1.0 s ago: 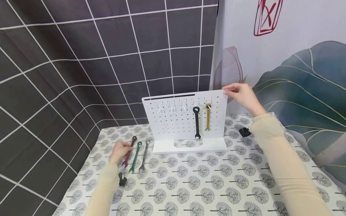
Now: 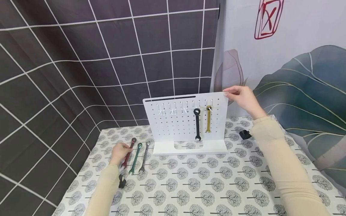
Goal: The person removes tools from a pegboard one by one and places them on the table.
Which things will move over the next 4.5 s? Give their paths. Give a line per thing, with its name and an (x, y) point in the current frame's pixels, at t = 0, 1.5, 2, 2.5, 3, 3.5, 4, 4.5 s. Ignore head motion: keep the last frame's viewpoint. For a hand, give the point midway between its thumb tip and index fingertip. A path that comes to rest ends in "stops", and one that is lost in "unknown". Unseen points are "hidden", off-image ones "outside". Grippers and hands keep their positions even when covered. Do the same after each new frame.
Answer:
left hand: (132, 151) (141, 139) (154, 132) (167, 126) (181, 123) (190, 121) (198, 120) (199, 118)

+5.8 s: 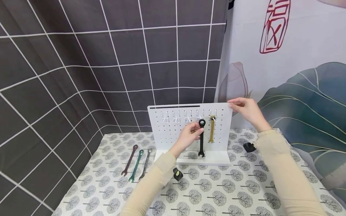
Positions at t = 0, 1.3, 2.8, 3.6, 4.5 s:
black wrench: (202, 138) (193, 138) (116, 137) (101, 147) (109, 157)
left hand: (206, 129) (196, 129) (114, 126) (98, 133) (112, 142)

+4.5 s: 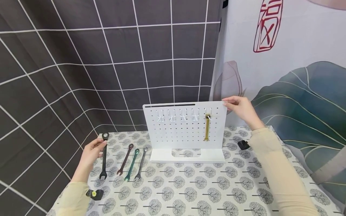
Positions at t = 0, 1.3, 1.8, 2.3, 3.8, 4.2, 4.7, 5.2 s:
black wrench: (104, 157) (109, 165) (111, 165) (113, 165) stops
left hand: (107, 142) (114, 151) (116, 152) (119, 153) (118, 158) stops

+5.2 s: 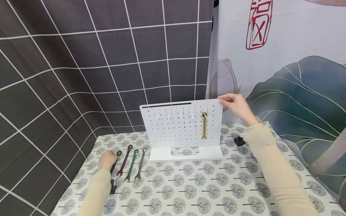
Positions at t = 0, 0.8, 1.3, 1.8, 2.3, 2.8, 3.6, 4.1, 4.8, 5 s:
left hand: (117, 160) (121, 151) (129, 147) (139, 144) (148, 139) (160, 135) (185, 129) (196, 124) (203, 124) (205, 124)

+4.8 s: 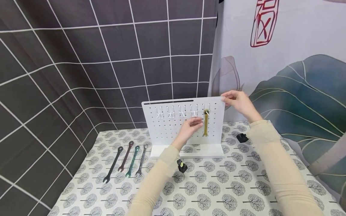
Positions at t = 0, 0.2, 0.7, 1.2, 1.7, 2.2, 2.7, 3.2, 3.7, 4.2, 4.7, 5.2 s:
gold wrench: (206, 123) (206, 123) (209, 124) (208, 127) (208, 128) (208, 131) (202, 131) (179, 118) (161, 112) (141, 112) (115, 114) (92, 126)
left hand: (205, 122) (207, 122) (211, 123) (212, 124) (213, 125) (213, 128) (208, 127) (184, 115) (164, 109) (145, 108) (117, 112) (93, 121)

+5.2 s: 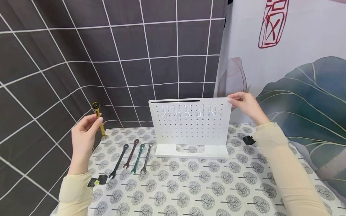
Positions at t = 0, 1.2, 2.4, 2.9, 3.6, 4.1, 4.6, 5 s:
gold wrench: (101, 122) (95, 149) (105, 158) stops
left hand: (102, 117) (97, 144) (108, 155) stops

